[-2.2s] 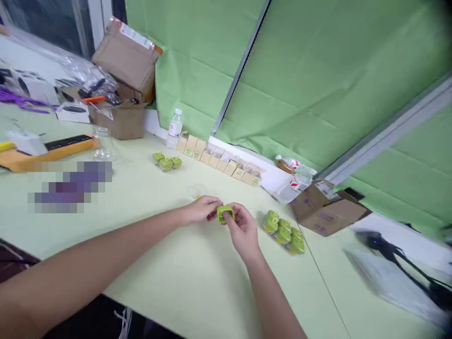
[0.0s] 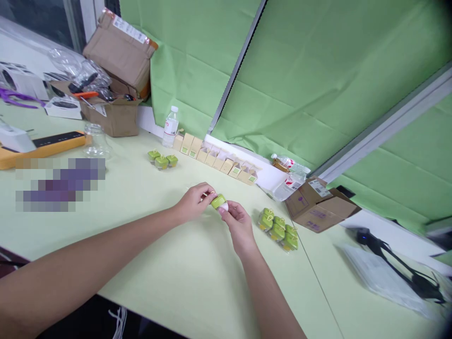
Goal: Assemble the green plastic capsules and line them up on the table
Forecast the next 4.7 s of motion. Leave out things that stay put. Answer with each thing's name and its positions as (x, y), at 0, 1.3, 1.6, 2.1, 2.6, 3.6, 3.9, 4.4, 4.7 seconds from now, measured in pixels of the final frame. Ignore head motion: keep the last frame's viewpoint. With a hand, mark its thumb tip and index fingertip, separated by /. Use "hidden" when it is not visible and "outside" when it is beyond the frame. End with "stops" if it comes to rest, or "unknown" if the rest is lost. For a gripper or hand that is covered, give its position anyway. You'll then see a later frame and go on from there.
green plastic capsule top: (218, 202) (218, 200) (220, 198) (220, 199) (220, 198) (221, 198) (221, 198) (215, 192) (216, 195)
left hand: (216, 194)/(215, 199) (219, 191)/(219, 198) (222, 199)/(223, 195) (223, 201)/(225, 200) (222, 200)/(225, 200) (224, 202)/(227, 200) (224, 204)/(227, 201) (219, 194)/(222, 196) (219, 197)/(223, 198)
right hand: (221, 209)/(225, 203) (224, 208)/(229, 202) (225, 208)/(234, 200) (224, 210)/(230, 201) (222, 210)/(228, 200) (223, 210)/(229, 202) (223, 211)/(230, 205) (232, 205)/(238, 199) (234, 204)/(238, 200)

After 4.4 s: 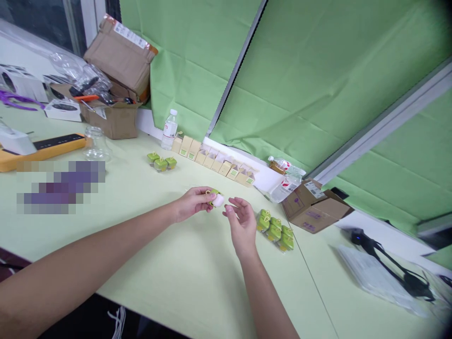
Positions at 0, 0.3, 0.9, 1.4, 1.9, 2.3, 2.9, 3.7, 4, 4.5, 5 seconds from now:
green plastic capsule top: (213, 193) (214, 196) (199, 177) (195, 186) (194, 185) (194, 191) (214, 218) (244, 213) (246, 212) (252, 211) (254, 210)
clear plastic capsule cup: (192, 190) (192, 190) (192, 190) (194, 192) (193, 192) (194, 197) (212, 224) (241, 219) hidden hidden hidden
left hand: (217, 195)/(220, 197) (217, 198)/(221, 199) (205, 181)/(200, 172) (198, 192)/(200, 181) (198, 193)/(199, 182) (197, 197)/(201, 186) (211, 215)/(220, 200) (206, 209)/(212, 204) stops
right hand: (229, 206)/(235, 200) (231, 205)/(235, 201) (224, 210)/(226, 205) (222, 212)/(223, 206) (221, 213)/(222, 207) (221, 214)/(220, 208) (216, 215)/(213, 213) (248, 210)/(250, 207) (231, 216)/(229, 211) (233, 216)/(236, 210) (234, 214)/(240, 209)

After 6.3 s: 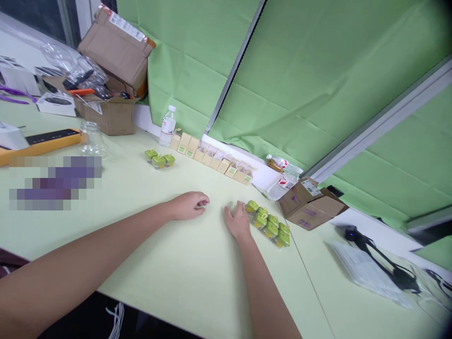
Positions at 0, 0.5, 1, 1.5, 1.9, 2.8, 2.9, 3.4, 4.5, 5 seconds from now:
green plastic capsule top: (159, 160) (159, 160) (161, 163) (212, 212) (231, 204) (218, 208) (217, 208) hidden (209, 204) (204, 197)
clear plastic capsule cup: (158, 167) (158, 167) (179, 188) (208, 216) (203, 199) (189, 184) stops
white capsule insert: hidden hidden hidden hidden (226, 206) (213, 213) (212, 214) (214, 216) (216, 216) (218, 214)
left hand: (204, 210)/(209, 205) (202, 202)/(206, 199) (165, 168)/(163, 153) (213, 220)/(222, 206) (205, 207)/(208, 194) (206, 213)/(222, 207) (206, 215)/(221, 208) (208, 215)/(229, 212) (205, 203)/(217, 203) (206, 200)/(214, 197)
right hand: (227, 208)/(238, 202) (229, 210)/(238, 203) (227, 210)/(233, 202) (216, 210)/(213, 205) (239, 201)/(236, 200) (214, 211)/(214, 203) (213, 211)/(213, 204) (215, 212)/(213, 210) (217, 215)/(211, 206) (217, 215)/(217, 202)

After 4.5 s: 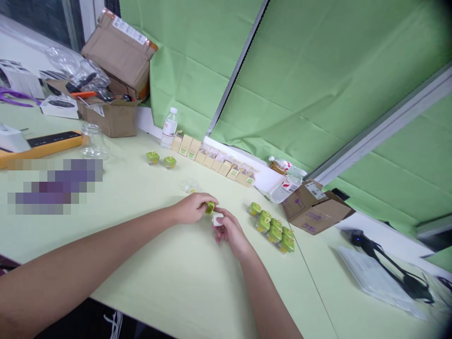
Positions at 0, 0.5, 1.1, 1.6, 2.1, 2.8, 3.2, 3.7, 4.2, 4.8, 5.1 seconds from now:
green plastic capsule top: (210, 207) (205, 200) (205, 203) (215, 203) (216, 205) (216, 207) (215, 209) (214, 209) (216, 207) (228, 210) (218, 212)
small yellow plastic loop: hidden hidden (210, 209) (220, 209) (223, 209) (224, 210) (223, 210) (222, 211) (221, 212) (210, 199) (210, 198)
left hand: (206, 206)/(219, 206) (207, 203)/(215, 200) (210, 193)/(213, 203) (213, 196)/(213, 200) (216, 211)/(221, 208) (218, 211)/(220, 209) (218, 211)/(219, 211) (217, 211)/(219, 212) (215, 211)/(212, 213) (210, 198)/(208, 199) (209, 195)/(206, 196)
right hand: (218, 219)/(212, 209) (218, 219)/(219, 205) (214, 216)/(211, 212) (223, 209)/(221, 211) (224, 209)/(222, 211) (224, 211)/(223, 204) (224, 212)/(219, 210) (222, 211)/(218, 209) (215, 213)/(220, 205) (225, 211)/(230, 204) (215, 216)/(222, 212)

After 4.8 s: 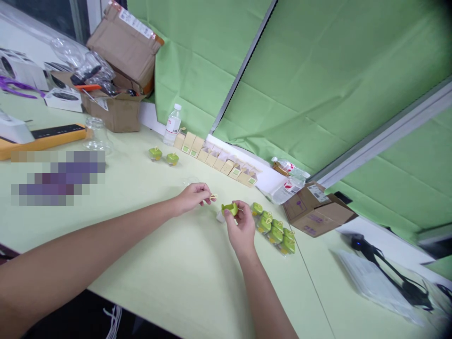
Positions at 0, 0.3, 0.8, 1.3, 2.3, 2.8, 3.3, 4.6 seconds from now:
green plastic capsule top: (230, 209) (220, 210) (209, 216) stops
small yellow plastic loop: (212, 198) (212, 196) (212, 192) (221, 207) (222, 204) (222, 206) (222, 206) hidden
left hand: (212, 196)/(210, 198) (211, 194)/(208, 195) (212, 193)/(208, 190) (220, 210)/(219, 201) (219, 204)/(218, 204) (220, 207)/(220, 205) (220, 207)/(220, 206) (218, 209)/(225, 212)
right hand: (227, 210)/(232, 203) (216, 215)/(224, 211) (208, 222)/(209, 213) (224, 211)/(219, 206) stops

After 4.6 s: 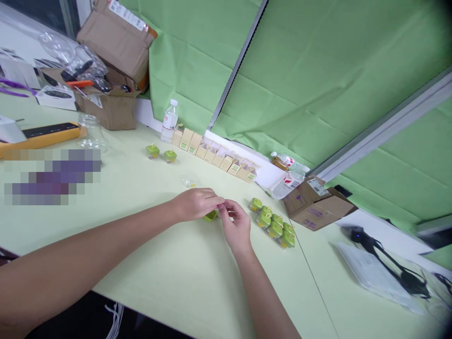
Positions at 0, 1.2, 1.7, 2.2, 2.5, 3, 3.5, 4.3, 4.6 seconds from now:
green plastic capsule top: (211, 216) (211, 205) (213, 208) (212, 209) (212, 209) (212, 212) (217, 207) (220, 205) (220, 205)
left hand: (217, 206)/(224, 208) (207, 211)/(217, 203) (212, 215)/(221, 209) (213, 216)/(223, 209) (213, 218)/(222, 210) (211, 220)/(220, 213) (217, 215)/(222, 203) (212, 209)/(222, 200) (213, 207)/(222, 199)
right hand: (221, 205)/(219, 203) (224, 206)/(224, 203) (221, 212)/(215, 209) (220, 213)/(213, 209) (221, 214)/(211, 212) (219, 216)/(208, 217) (223, 206)/(225, 202) (225, 203)/(224, 202) (225, 202)/(224, 203)

